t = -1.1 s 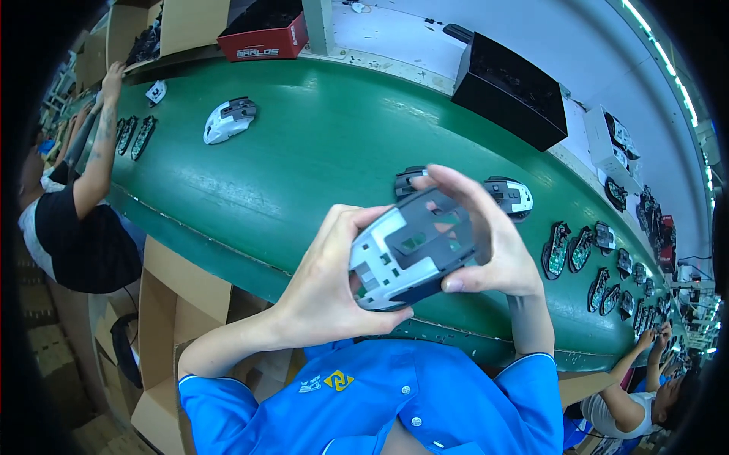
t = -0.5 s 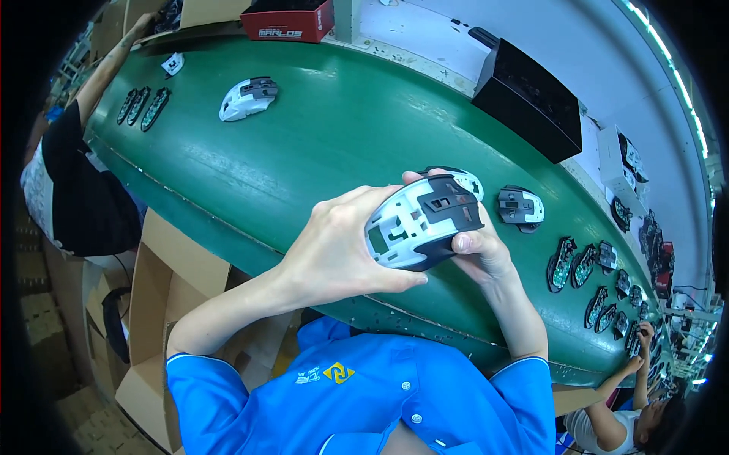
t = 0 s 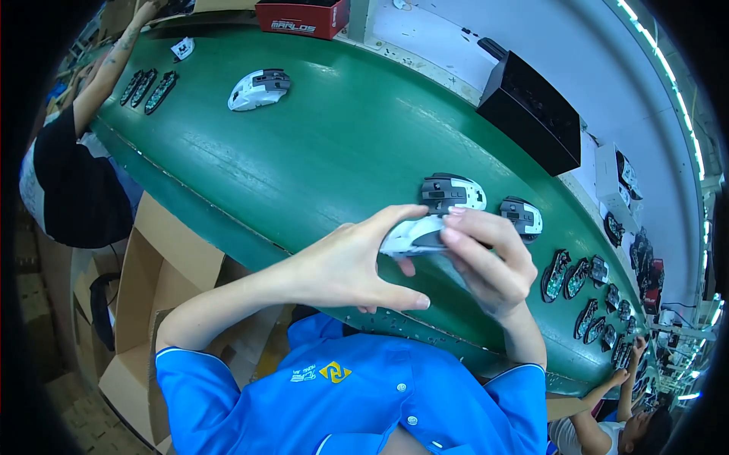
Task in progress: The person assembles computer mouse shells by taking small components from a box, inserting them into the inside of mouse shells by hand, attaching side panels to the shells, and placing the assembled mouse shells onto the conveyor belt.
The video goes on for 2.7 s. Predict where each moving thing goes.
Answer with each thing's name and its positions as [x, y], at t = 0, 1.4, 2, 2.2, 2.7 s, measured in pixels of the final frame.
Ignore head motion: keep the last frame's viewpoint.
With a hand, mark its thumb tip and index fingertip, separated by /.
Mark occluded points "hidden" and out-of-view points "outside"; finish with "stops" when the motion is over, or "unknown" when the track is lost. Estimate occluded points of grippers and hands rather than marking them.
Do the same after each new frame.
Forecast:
grey and black mouse shell: [421, 237] [450, 238] [446, 243] [432, 248] [309, 161]
left hand: [415, 303]/[421, 216] [421, 269]/[454, 176] [427, 295]/[438, 204] [416, 292]/[422, 211] [272, 138]/[329, 160]
right hand: [443, 252]/[443, 230] [489, 262]/[472, 192] [445, 291]/[469, 190] [435, 297]/[447, 197] [540, 121]/[529, 111]

